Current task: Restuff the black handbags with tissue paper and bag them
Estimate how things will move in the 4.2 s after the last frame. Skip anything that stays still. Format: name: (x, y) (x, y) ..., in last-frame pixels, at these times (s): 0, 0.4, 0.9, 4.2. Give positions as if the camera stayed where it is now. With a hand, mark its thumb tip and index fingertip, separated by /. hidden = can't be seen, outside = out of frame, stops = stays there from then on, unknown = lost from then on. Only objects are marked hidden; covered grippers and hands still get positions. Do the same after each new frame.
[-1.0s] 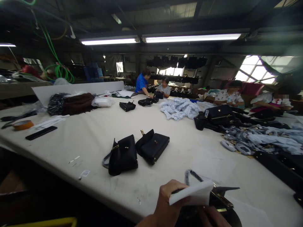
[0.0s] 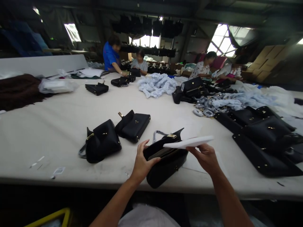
black handbag: (165, 161) (168, 159) (170, 162) (174, 165)
white padding sheet: (189, 143) (188, 149) (184, 159) hidden
left hand: (159, 156)/(149, 140) (164, 160)/(152, 144) (161, 159)/(154, 148) (158, 156)/(157, 153)
right hand: (186, 147)/(188, 148) (191, 152)/(191, 153) (190, 151)/(187, 153) unknown

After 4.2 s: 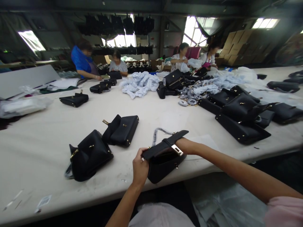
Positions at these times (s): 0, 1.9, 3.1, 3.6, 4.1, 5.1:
black handbag: (165, 159) (161, 158) (172, 151) (163, 147) (171, 147) (154, 163)

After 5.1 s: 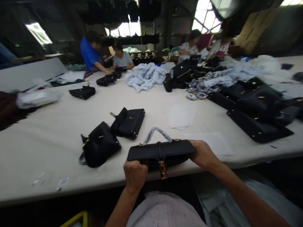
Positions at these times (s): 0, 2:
left hand: (141, 160)/(142, 169) (140, 166)/(144, 161)
right hand: (189, 151)/(185, 153) (150, 159)/(151, 165)

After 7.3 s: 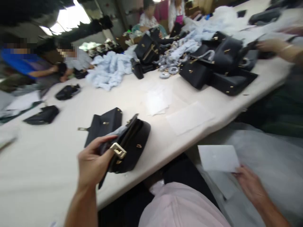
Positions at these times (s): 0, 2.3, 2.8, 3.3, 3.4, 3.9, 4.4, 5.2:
black handbag: (127, 146) (134, 135) (138, 144) (143, 152) (142, 155) (141, 155) (146, 154) (140, 163)
white padding sheet: (219, 158) hidden hidden (170, 155) (174, 165) (176, 168) (179, 179) (178, 185)
left hand: (113, 148)/(111, 138) (118, 152)/(114, 137) unknown

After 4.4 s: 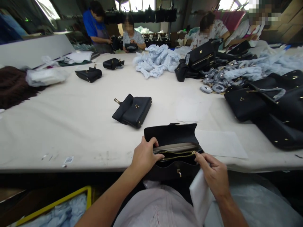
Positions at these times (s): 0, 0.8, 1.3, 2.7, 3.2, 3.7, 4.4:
black handbag: (173, 154) (170, 160) (169, 156) (166, 160) (166, 161) (165, 160) (163, 153)
white padding sheet: (201, 197) (208, 203) (171, 198) (174, 148) (187, 156) (176, 160) (165, 164)
left hand: (160, 154)/(156, 146) (152, 161)/(151, 159) (151, 161)/(151, 165) (149, 158)/(149, 154) stops
right hand: (196, 156)/(196, 162) (246, 210)/(225, 203) (188, 189)/(174, 180) (169, 148)/(167, 151) (182, 156)/(173, 155) unknown

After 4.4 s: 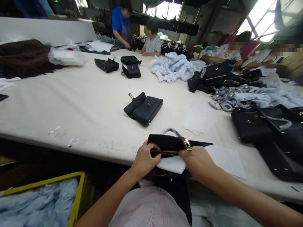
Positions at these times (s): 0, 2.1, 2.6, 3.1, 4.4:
black handbag: (173, 154) (176, 162) (169, 153) stops
white padding sheet: (172, 165) (161, 167) hidden hidden hidden
left hand: (158, 155)/(159, 151) (159, 153)/(163, 152) (156, 142)/(155, 142) (164, 174)/(173, 178) unknown
right hand: (189, 158)/(184, 161) (166, 170)/(161, 168) unknown

